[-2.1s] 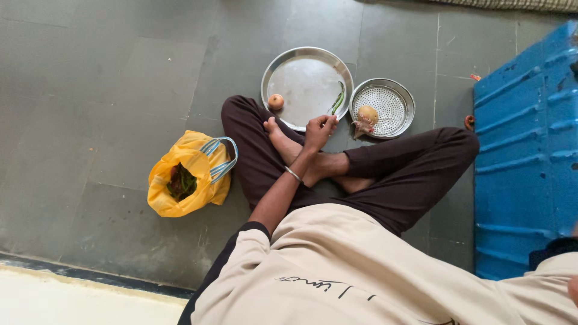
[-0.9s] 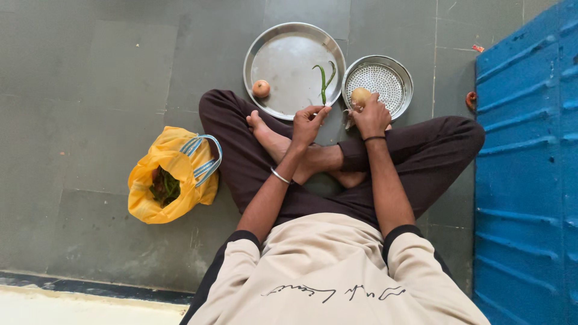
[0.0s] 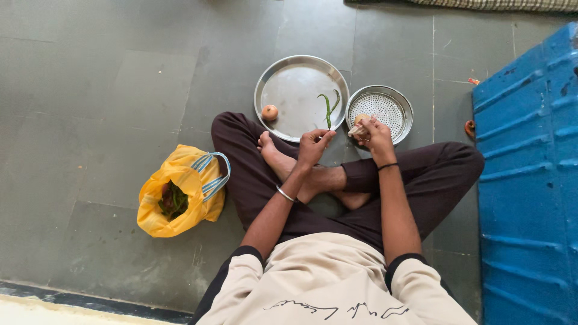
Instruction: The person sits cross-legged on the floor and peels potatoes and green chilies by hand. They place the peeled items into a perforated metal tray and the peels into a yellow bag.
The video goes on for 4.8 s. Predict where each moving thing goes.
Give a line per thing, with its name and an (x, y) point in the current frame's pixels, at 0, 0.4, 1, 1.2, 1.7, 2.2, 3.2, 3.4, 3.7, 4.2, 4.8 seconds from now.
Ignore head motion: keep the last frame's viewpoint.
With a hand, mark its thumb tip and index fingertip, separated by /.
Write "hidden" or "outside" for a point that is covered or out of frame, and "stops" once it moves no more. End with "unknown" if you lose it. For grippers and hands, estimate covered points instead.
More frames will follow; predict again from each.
long green chili: (328, 110) (329, 110) (329, 111) (329, 108) (330, 108) (329, 108) (336, 113) (340, 112) (342, 111) (362, 112) (359, 117)
small pink-brown peeler: (357, 129) (353, 125) (353, 113) (357, 109) (352, 116) (351, 130) (344, 126) (342, 121) (337, 127) (348, 119) (346, 122)
left hand: (333, 133)/(333, 133) (334, 133)/(333, 133) (334, 133)/(333, 133) (333, 132)/(332, 132) (335, 133)/(333, 132) (335, 133)/(333, 133) (337, 137)/(337, 137) (338, 138)/(336, 138) (336, 138)/(336, 140) (336, 138)/(338, 141) (338, 139)/(336, 151)
right hand: (365, 120)/(360, 121) (362, 121)/(360, 119) (363, 112)/(357, 106) (365, 110)/(361, 99) (360, 111)/(351, 108) (354, 122)/(356, 115) (352, 118)/(346, 118) (353, 122)/(342, 117) (342, 129)/(340, 128) (354, 115)/(350, 115) (349, 120)/(346, 120)

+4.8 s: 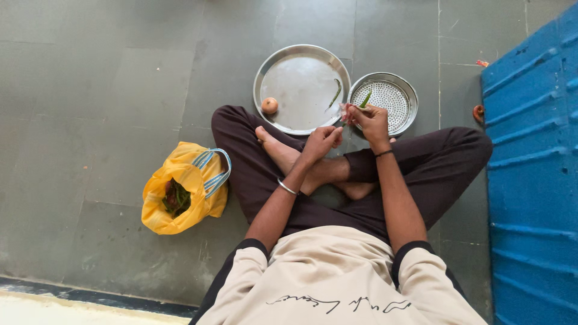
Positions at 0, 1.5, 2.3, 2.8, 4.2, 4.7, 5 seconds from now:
long green chili: (362, 105) (360, 121) (332, 96) (347, 102) (346, 105) (344, 112) (352, 106)
small pink-brown peeler: (349, 111) (383, 103) (343, 118) (341, 118) (335, 117) (342, 110) (342, 110)
left hand: (341, 129)/(339, 141) (340, 131)/(335, 141) (326, 119)/(332, 117) (327, 124)/(332, 118) (332, 129)/(336, 133) stops
right hand: (352, 108)/(348, 108) (391, 98)/(387, 97) (353, 110)/(346, 110) (348, 115)/(341, 109) (340, 116)/(339, 109) (347, 109)/(344, 108) (347, 110)/(345, 106)

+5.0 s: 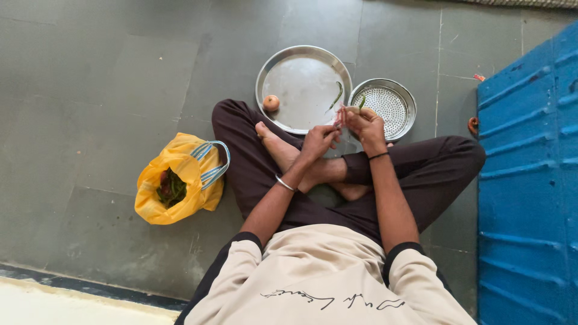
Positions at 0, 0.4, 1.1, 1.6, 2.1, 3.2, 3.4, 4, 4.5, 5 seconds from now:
long green chili: (356, 110) (356, 113) (351, 111) (351, 108) (356, 109) (345, 120) (345, 109) (351, 111) (349, 112) (344, 119)
small pink-brown peeler: (346, 114) (343, 116) (335, 120) (334, 120) (339, 120) (355, 110) (334, 122) (340, 119) (339, 118) (347, 114)
right hand: (352, 114)/(350, 110) (349, 117)/(347, 115) (342, 119)/(339, 118) (338, 121)/(335, 119) (348, 118)/(346, 118) (359, 106)/(354, 107) (340, 117)/(335, 118) (345, 115)/(342, 116) (347, 114)/(341, 115) (351, 111)/(347, 111)

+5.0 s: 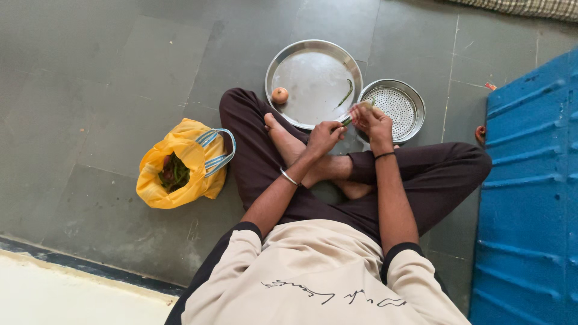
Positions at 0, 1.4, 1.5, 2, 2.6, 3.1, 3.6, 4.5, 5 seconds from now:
long green chili: (356, 116) (356, 116) (355, 114) (355, 114) (358, 113) (358, 114) (360, 118) (365, 109) (363, 108)
small pink-brown peeler: (359, 111) (365, 110) (359, 112) (365, 109) (357, 112) (365, 110) (372, 109) (353, 116) (351, 116)

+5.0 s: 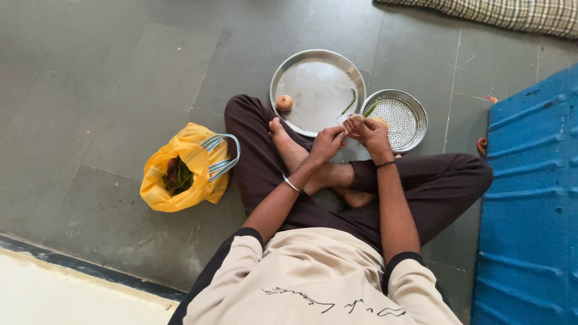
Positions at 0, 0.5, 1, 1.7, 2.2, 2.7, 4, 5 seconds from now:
long green chili: (366, 114) (366, 126) (369, 125) (345, 105) (341, 96) (350, 94) (358, 100) (358, 100)
small pink-brown peeler: (354, 122) (383, 114) (402, 116) (399, 115) (399, 116) (397, 115) (394, 117) (391, 117)
left hand: (346, 132)/(348, 133) (352, 135)/(354, 134) (348, 132)/(350, 131) (344, 127)/(346, 124) (345, 109)/(343, 108) (344, 112)/(345, 109) (335, 123)/(338, 116) (198, 172)/(182, 158)
right hand: (358, 119)/(353, 119) (389, 108)/(383, 108) (410, 111)/(403, 110) (407, 112)/(401, 112) (406, 113)/(399, 112) (404, 110)/(397, 109) (400, 114)/(395, 111) (397, 113)/(392, 112)

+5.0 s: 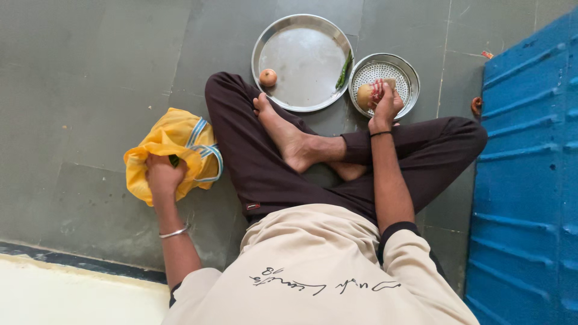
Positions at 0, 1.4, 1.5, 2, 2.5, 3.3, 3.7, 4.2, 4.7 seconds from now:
small pink-brown peeler: (381, 88) (381, 87) (380, 87) (366, 90) (383, 101) (338, 79) (352, 78) (339, 93) (340, 101)
potato: hidden hidden (181, 163) (231, 85) (319, 93) (331, 91) (352, 95) (331, 98) (326, 96)
left hand: (183, 161)/(165, 147) (188, 165)/(175, 156) (188, 166)/(168, 157) (227, 78)/(232, 72) (327, 82)/(325, 87) (339, 101)/(330, 80) (347, 112)/(345, 84) (341, 102)/(333, 85) (337, 93)/(335, 88)
right hand: (387, 84)/(381, 83) (387, 84)/(382, 84) (387, 84)/(381, 84) (377, 89)/(367, 82) (396, 92)/(385, 91) (338, 97)/(342, 77) (347, 92)/(350, 83) (338, 99)/(334, 93) (325, 115)/(331, 87)

